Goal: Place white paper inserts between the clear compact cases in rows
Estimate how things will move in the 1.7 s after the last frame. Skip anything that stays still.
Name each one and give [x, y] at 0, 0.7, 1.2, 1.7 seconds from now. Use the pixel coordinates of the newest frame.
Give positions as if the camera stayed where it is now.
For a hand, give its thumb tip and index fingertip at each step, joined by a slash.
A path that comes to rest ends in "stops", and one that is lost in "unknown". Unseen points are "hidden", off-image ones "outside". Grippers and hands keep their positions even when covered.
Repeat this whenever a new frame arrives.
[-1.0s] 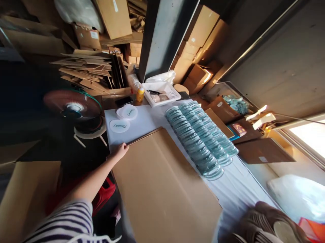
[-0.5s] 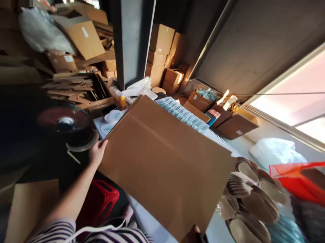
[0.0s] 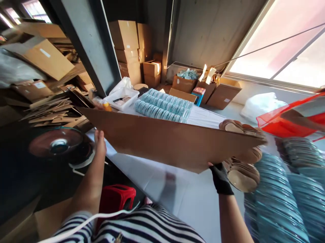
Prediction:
large brown cardboard sheet: [165, 140] [174, 140] [164, 144] [167, 94]
left hand: [100, 132]/[101, 128] [114, 139]/[116, 140] [121, 123]/[119, 122] [144, 91]/[142, 89]
right hand: [209, 161]/[210, 155] [203, 171]/[204, 168] unknown

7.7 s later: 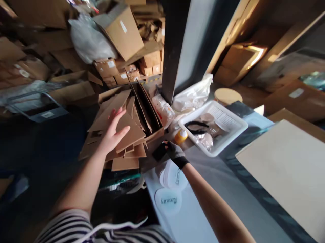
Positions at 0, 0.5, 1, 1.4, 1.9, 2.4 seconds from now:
left hand: [126, 126]/[124, 113] [162, 156]/[160, 143] [165, 152]/[159, 140] [166, 185]/[167, 182] [156, 205]/[161, 188] [158, 210]/[163, 194]

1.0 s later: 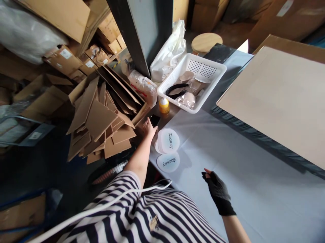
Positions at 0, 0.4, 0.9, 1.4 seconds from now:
left hand: [156, 126]/[148, 117] [163, 151]/[164, 149] [162, 169]/[163, 155] [164, 171]/[165, 159]
right hand: [205, 174]/[203, 169] [200, 177]/[198, 172] [179, 162]/[180, 154] unknown

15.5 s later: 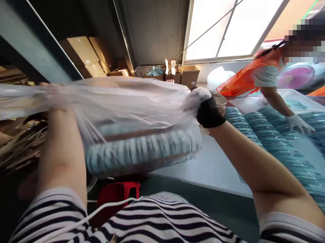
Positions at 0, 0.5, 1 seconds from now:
large translucent plastic bag: [135, 111] [171, 126] [186, 132]

